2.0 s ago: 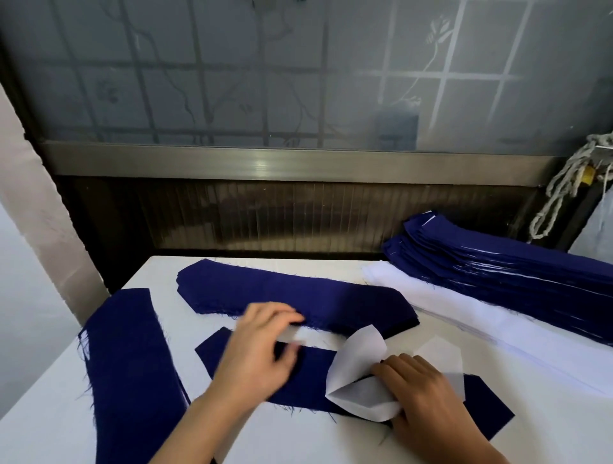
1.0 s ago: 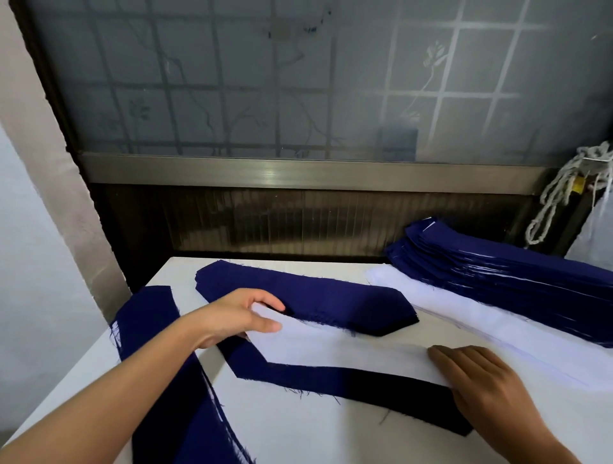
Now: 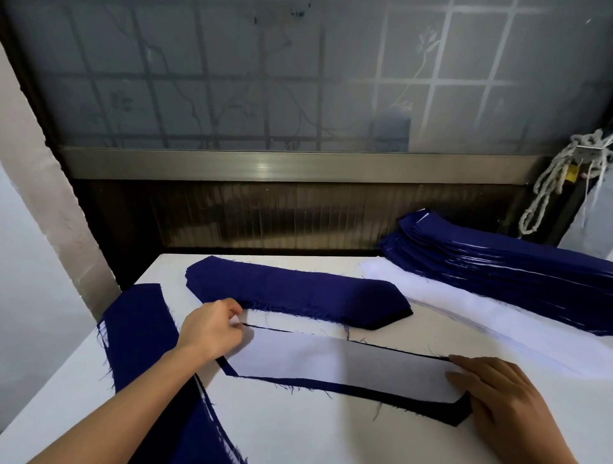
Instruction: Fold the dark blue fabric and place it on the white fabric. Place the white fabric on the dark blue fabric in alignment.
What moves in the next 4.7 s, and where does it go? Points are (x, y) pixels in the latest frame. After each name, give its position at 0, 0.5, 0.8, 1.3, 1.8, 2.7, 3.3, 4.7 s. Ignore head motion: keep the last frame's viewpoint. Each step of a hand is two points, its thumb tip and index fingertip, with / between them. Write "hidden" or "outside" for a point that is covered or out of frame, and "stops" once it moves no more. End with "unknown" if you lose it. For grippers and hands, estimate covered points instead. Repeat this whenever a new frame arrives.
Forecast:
stack of dark blue fabric pieces: (299, 294) (299, 294) (301, 294) (293, 289) (274, 277) (279, 276) (290, 275) (283, 278)
stack of white interfacing strips: (490, 316) (490, 316) (490, 316) (507, 318) (508, 321) (470, 336) (467, 329) (458, 328)
left hand: (233, 319)/(241, 304) (239, 323)/(237, 295) (294, 308)/(293, 270) (288, 299)/(284, 270) (280, 286)/(270, 263) (285, 287)/(275, 262) (288, 294)/(290, 284) (310, 344)/(312, 331)
right hand: (470, 371)/(452, 371) (474, 387)/(459, 387) (469, 390)/(455, 386) (455, 320)/(455, 298) (459, 326)/(460, 301) (474, 334)/(455, 321) (411, 316)/(410, 305) (332, 349)/(321, 333)

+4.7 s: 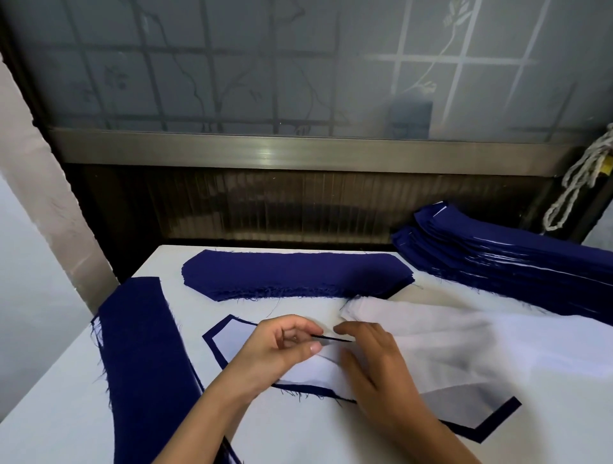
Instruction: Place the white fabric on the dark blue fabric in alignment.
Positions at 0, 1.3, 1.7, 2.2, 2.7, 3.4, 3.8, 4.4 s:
white interfacing strip: (421, 356) (368, 368) (364, 370) (366, 374) (359, 371) (358, 372) (357, 373) (356, 382)
left hand: (323, 348)/(325, 334) (247, 314)/(237, 332) (238, 320)/(234, 335) (244, 325)/(234, 305) (238, 275)/(234, 272) (255, 288)/(252, 294) (241, 282)/(222, 266) (271, 289)/(289, 283)
right hand: (346, 354)/(335, 336) (480, 372)/(487, 350) (480, 375)/(480, 355) (498, 380)/(504, 366) (499, 386)/(498, 379) (500, 384)/(497, 378) (499, 384)/(498, 380) (451, 359)/(448, 346)

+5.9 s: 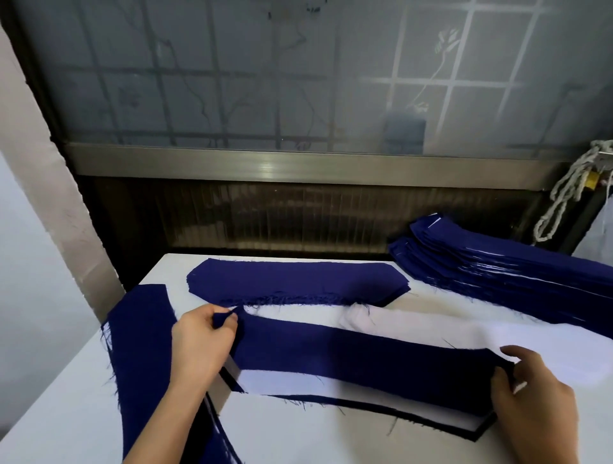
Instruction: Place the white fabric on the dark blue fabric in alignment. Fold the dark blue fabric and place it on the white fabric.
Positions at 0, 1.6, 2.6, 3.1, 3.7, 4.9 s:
dark blue fabric piece: (364, 360) (359, 379) hidden hidden hidden (168, 407)
stack of layered blue collar pieces: (144, 373) (144, 373) (144, 373) (144, 373) hidden (168, 437)
left hand: (230, 314)/(234, 319) (254, 336)/(223, 342) unknown
right hand: (501, 382)/(502, 358) (460, 375)/(489, 393) unknown

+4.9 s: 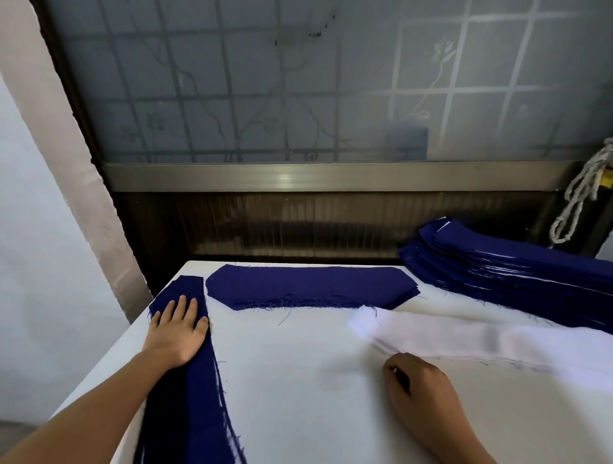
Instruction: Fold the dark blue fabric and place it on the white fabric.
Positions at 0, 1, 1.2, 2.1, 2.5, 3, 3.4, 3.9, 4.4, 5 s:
dark blue fabric piece: (187, 397) (199, 382) stops
stack of layered blue collar pieces: (187, 426) (207, 378) stops
left hand: (203, 315)/(192, 295) (245, 291)/(247, 291) (259, 291)/(257, 299) (242, 278)/(240, 282) (232, 266)/(224, 258) (240, 278)/(234, 279) (236, 283)/(228, 278) (236, 280)/(234, 265) (233, 281)/(226, 280) (232, 284)/(225, 272)

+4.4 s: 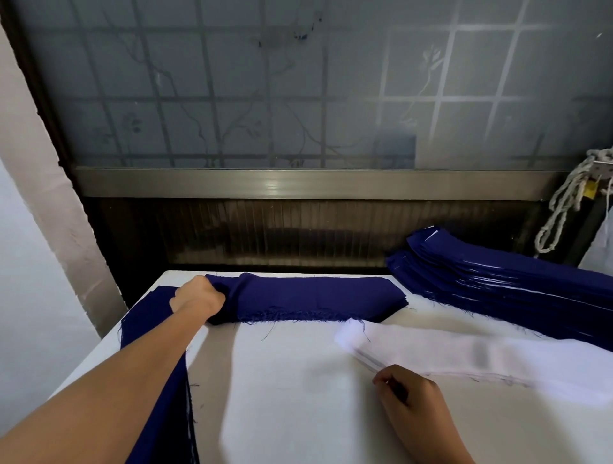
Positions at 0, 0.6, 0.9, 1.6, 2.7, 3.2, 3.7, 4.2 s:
dark blue fabric piece: (302, 293) (301, 293) (300, 293) (319, 294) (328, 336) (324, 363) (342, 366) (359, 401)
left hand: (213, 293)/(205, 292) (212, 297)/(205, 284) (210, 295)/(208, 300) (291, 292)/(289, 283) (354, 396)/(358, 398) (220, 310)/(224, 302) (217, 314)/(220, 315) (238, 328)/(220, 348)
right hand: (380, 390)/(375, 394) (381, 391)/(375, 395) (381, 390)/(374, 394) (380, 391)/(373, 394) (363, 411)/(356, 357) (386, 376)/(381, 373) (499, 367)/(516, 358) (506, 410)/(509, 382)

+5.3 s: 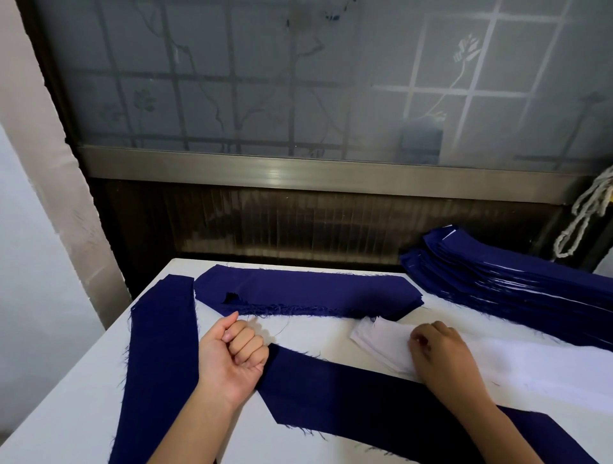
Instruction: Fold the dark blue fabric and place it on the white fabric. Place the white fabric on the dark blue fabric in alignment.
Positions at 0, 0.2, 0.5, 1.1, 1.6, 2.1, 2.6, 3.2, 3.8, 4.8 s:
white interfacing strip: (493, 356) (491, 356) (493, 357) (431, 376) (399, 376) (411, 379) (404, 414) (392, 406) (403, 408) (408, 412)
left hand: (241, 319)/(226, 344) (247, 315)/(238, 336) (279, 321)/(279, 338) (331, 348)/(314, 376) (311, 339)/(314, 342) (287, 322)/(288, 327) (285, 357)/(278, 367) (280, 358)/(273, 366) (285, 353)/(288, 341) (300, 356)/(301, 363)
right hand: (418, 342)/(415, 343) (423, 342)/(416, 341) (432, 343)/(425, 345) (346, 373)/(345, 372) (410, 383)/(392, 343) (542, 386)/(556, 374) (538, 441)/(538, 406) (554, 423)/(538, 392) (466, 356)/(464, 341) (427, 329)/(420, 329)

